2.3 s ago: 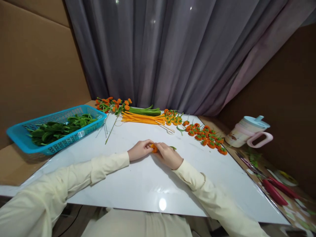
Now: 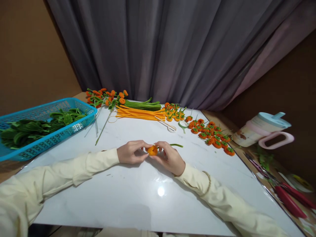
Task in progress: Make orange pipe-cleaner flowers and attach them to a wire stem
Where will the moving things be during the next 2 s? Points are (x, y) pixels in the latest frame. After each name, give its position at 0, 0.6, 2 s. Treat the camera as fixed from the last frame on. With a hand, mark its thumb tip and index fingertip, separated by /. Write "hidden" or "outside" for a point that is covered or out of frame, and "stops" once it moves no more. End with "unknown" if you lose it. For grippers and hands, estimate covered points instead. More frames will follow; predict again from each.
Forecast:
left hand: (147, 154)/(153, 148) (149, 155)/(152, 147) (151, 149)/(152, 142)

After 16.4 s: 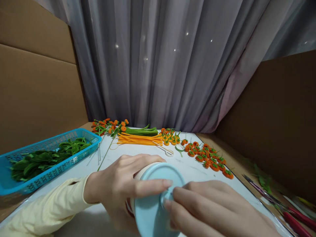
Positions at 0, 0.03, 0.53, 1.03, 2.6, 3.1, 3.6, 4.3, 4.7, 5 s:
cup with blue lid and pink handle: (156, 197) (156, 196) (156, 180) (154, 164) hidden (245, 152) (237, 151) (209, 146) stops
left hand: outside/(171, 188) outside/(171, 183) (155, 202)/(168, 160) (158, 187)/(164, 143) (152, 166)/(168, 148) (132, 189)/(156, 191) (130, 186)/(154, 179) (124, 190)/(144, 200) (128, 187)/(152, 198) (131, 187)/(140, 198)
right hand: (180, 217)/(167, 209) (181, 213)/(167, 207) (158, 170)/(178, 172) (162, 161)/(167, 157) unknown

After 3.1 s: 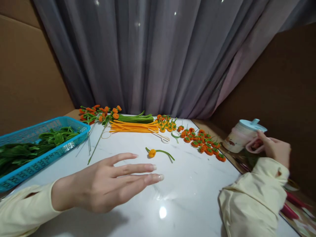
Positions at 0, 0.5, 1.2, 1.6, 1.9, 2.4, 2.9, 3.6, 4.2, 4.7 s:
cup with blue lid and pink handle: (243, 137) (240, 136) (227, 134) stops
left hand: (125, 184)/(153, 188) (121, 182)/(150, 178) (115, 187)/(138, 201) (119, 184)/(148, 198) (122, 184)/(134, 195) (124, 186)/(131, 190) (123, 189)/(130, 190) (127, 184)/(130, 184) (125, 180)/(131, 181) (125, 182)/(131, 181)
right hand: (252, 135)/(259, 143) (205, 137)/(196, 131) (145, 174)/(131, 179) (143, 178)/(133, 181) (145, 179)/(134, 181) (147, 178)/(136, 181) (145, 177)/(136, 181) (144, 175)/(137, 179) (147, 171)/(136, 171) (147, 171)/(139, 173)

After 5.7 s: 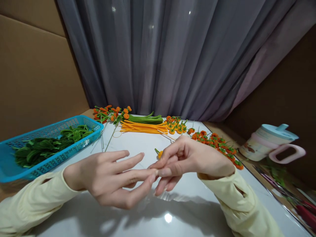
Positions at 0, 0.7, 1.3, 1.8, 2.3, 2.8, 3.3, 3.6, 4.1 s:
left hand: (137, 179)/(145, 182) (137, 181)/(141, 182) (137, 180)/(143, 179) (135, 180)/(142, 176) (137, 179)/(145, 182) (139, 178)/(146, 181) (138, 179)/(146, 180) (138, 179)/(146, 179) (137, 180)/(144, 180)
right hand: (161, 176)/(152, 175) (160, 176)/(161, 177) (162, 169)/(159, 171) (163, 171)/(156, 170) (162, 172)/(159, 172) (163, 173)/(158, 172) (165, 178)/(159, 171) (166, 177)/(160, 174) (159, 177)/(156, 178)

